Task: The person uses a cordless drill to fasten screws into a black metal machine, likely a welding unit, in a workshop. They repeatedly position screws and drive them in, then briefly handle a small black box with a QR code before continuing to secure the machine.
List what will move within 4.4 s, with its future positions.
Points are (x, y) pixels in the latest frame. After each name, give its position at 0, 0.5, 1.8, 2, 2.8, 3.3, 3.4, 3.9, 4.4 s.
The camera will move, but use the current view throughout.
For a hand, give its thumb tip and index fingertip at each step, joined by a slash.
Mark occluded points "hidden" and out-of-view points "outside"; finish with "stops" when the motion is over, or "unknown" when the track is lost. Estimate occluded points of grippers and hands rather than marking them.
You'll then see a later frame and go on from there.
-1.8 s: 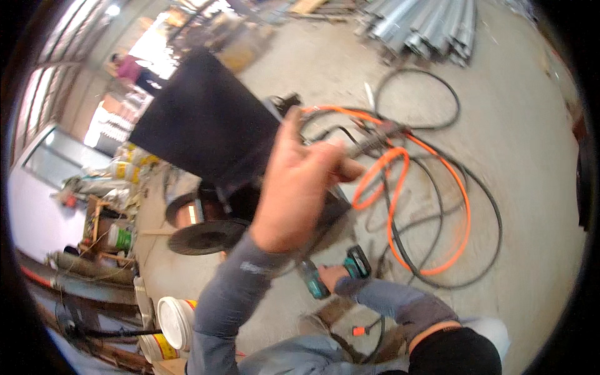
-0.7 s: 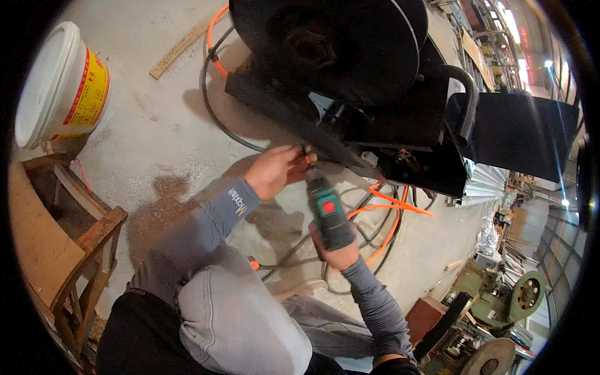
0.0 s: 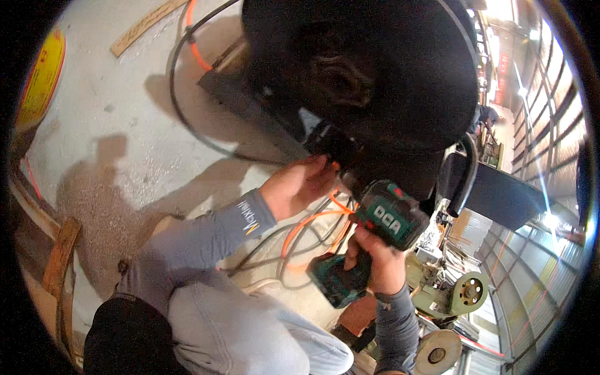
teal cordless drill: (380, 225) (388, 215) (391, 209) (392, 208) (388, 203) (392, 203) (399, 207) (364, 127) (365, 123)
left hand: (319, 157)/(328, 160) (319, 159)/(329, 163) (317, 161)/(327, 164) (319, 160)/(326, 162) (320, 157)/(324, 157) (327, 153)/(336, 158) (318, 145)/(328, 146) (255, 87)/(272, 86) (253, 89)/(270, 86)
right hand: (361, 236)/(354, 228) (371, 224)/(362, 215) (374, 222)/(367, 222) (374, 221)/(365, 214) (375, 205)/(365, 208) (380, 211)/(369, 204) (380, 216)/(371, 203) (334, 159)/(328, 143) (337, 153)/(328, 143)

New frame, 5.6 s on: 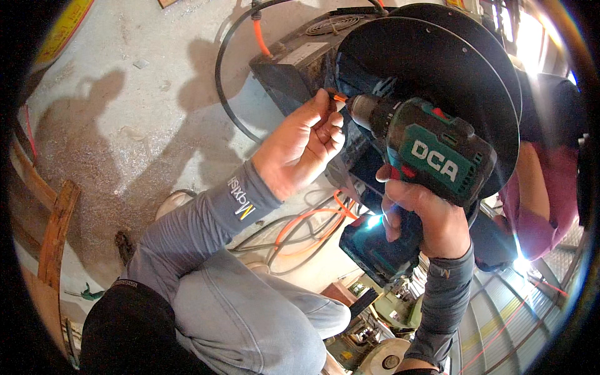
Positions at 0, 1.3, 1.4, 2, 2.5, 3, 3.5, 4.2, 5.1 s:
teal cordless drill: (422, 169) (211, 172) (210, 169) (211, 166) (210, 166) (208, 165) (208, 164) (211, 162) (207, 173)
left hand: (314, 91)/(329, 99) (255, 98)/(255, 96) (256, 98)/(255, 95) (252, 96)/(256, 92) (253, 98)/(256, 97) (257, 96)/(257, 97) (259, 95)/(259, 98) (263, 94)/(261, 95) (236, 122)/(232, 121)
right hand: (396, 189)/(389, 180) (214, 185)/(233, 156) (213, 184)/(232, 156) (214, 182)/(233, 153) (215, 183)/(234, 153) (213, 180)/(231, 157) (212, 180)/(229, 160) (214, 178)/(237, 145) (219, 193)/(227, 179)

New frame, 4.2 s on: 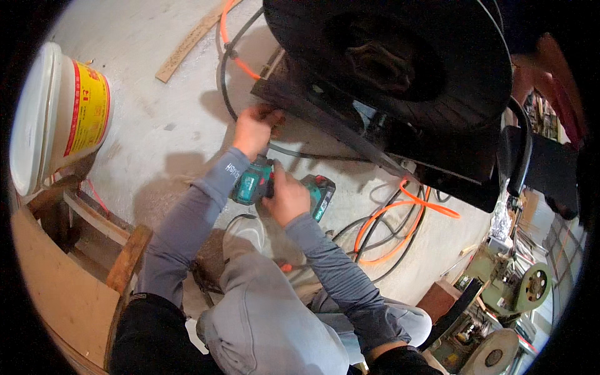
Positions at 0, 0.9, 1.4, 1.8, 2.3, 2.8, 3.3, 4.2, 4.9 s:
teal cordless drill: (262, 186) (267, 199) (319, 232) (317, 226) stops
small black box with QR code: hidden hidden (496, 136) (496, 136) (496, 136) (496, 136) (489, 100) (486, 97) (483, 94)
left hand: (279, 112)/(279, 113) (266, 144)/(264, 145) (422, 231)/(424, 214) (434, 235)/(431, 218) (457, 257)/(460, 237) (443, 258)/(443, 240) (436, 259)/(435, 238) (386, 266)/(374, 253) (403, 259)/(393, 244)
right hand: (266, 199)/(276, 164) (275, 212)/(279, 197) (317, 243)/(316, 234) (429, 237)/(422, 232) (463, 159)/(456, 148) (487, 126)/(472, 117) (477, 100)/(477, 83) (472, 107)/(473, 85) (473, 112)/(477, 88)

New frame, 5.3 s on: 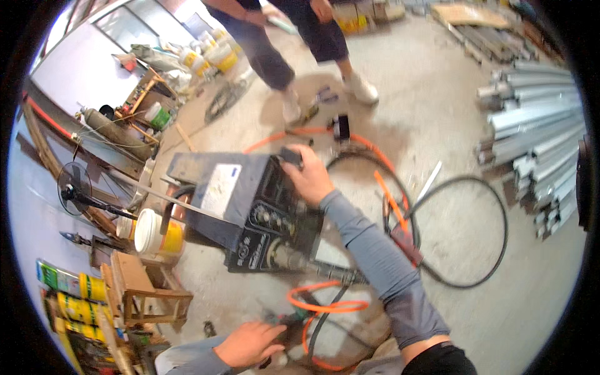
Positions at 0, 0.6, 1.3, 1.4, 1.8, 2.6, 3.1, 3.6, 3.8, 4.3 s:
small black box with QR code: (291, 157) (295, 166) (291, 162) (289, 163) (250, 160) (249, 169) (245, 178) (250, 178) (266, 162) (255, 167)
left hand: (282, 348)/(283, 329) (290, 345)/(290, 334) (301, 354)/(307, 333) (296, 355)/(302, 334) (290, 357)/(293, 335) (284, 354)/(288, 333) (285, 356)/(291, 334) (284, 356)/(291, 333) (277, 353)/(284, 330) (269, 349)/(276, 326)
right hand: (285, 166)/(290, 149) (317, 155)/(318, 149) (294, 181)/(300, 138) (290, 185)/(295, 144) (262, 164)/(261, 152) (268, 164)/(256, 153) (256, 190)/(248, 165) (258, 191)/(254, 160) (270, 175)/(269, 147) (260, 180)/(261, 151)

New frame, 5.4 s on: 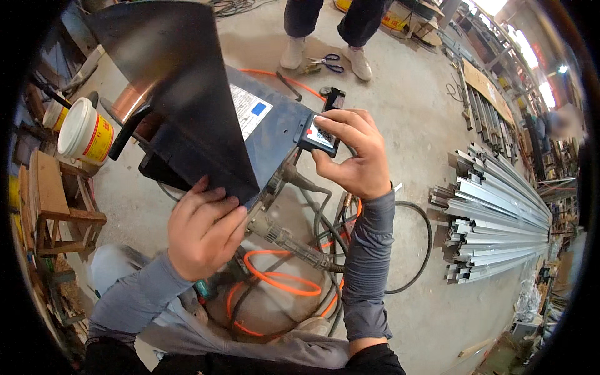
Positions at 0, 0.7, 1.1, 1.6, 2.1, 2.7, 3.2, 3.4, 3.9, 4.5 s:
small black box with QR code: (320, 135) (311, 137) (305, 137) (303, 138) (302, 140) (304, 156) (307, 100) (306, 114) (294, 114) (297, 114)
black hinged cover panel of the welder: (183, 94) (129, 131) (125, 201) (130, 190) (175, 124) (184, 108) (160, 113) (137, 132) (114, 152) (116, 149)
left hand: (238, 223)/(240, 212) (231, 225)/(235, 218) (236, 233)/(239, 234) (237, 233)/(240, 235) (238, 231)/(237, 233) (245, 238)/(238, 240) (240, 218)/(238, 221) (235, 231)/(234, 235) (239, 233)/(242, 237) (236, 236)/(240, 240)
right hand: (323, 155)/(322, 125) (311, 162)/(309, 128) (304, 164)/(301, 130) (303, 164)/(301, 130) (306, 167)/(301, 133) (297, 169)/(297, 135) (299, 115)/(313, 82) (292, 123)/(311, 106) (286, 105)/(302, 109) (291, 106)/(304, 112)

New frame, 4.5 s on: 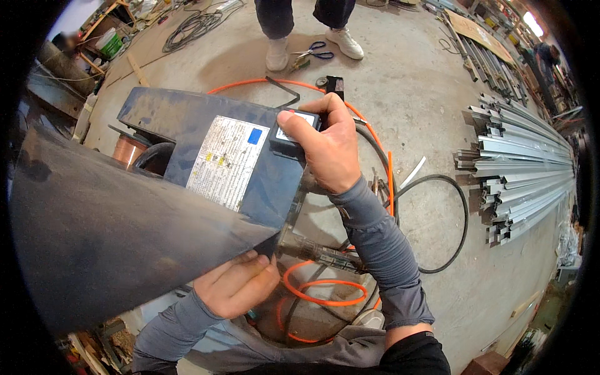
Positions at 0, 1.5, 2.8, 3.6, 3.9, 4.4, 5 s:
teal cordless drill: (259, 313) (259, 313) (332, 373) outside (532, 323) (547, 146) outside
black hinged cover panel of the welder: (117, 230) (139, 204) (139, 204) (139, 204) (139, 204) hidden hidden
left hand: (267, 269)/(272, 275) (143, 274)/(160, 270) outside outside (338, 291)/(318, 283) outside outside
right hand: (286, 118)/(303, 118) (316, 81)/(307, 89) outside/(317, 361) outside (518, 339)/(513, 340) (540, 155)/(535, 163) outside

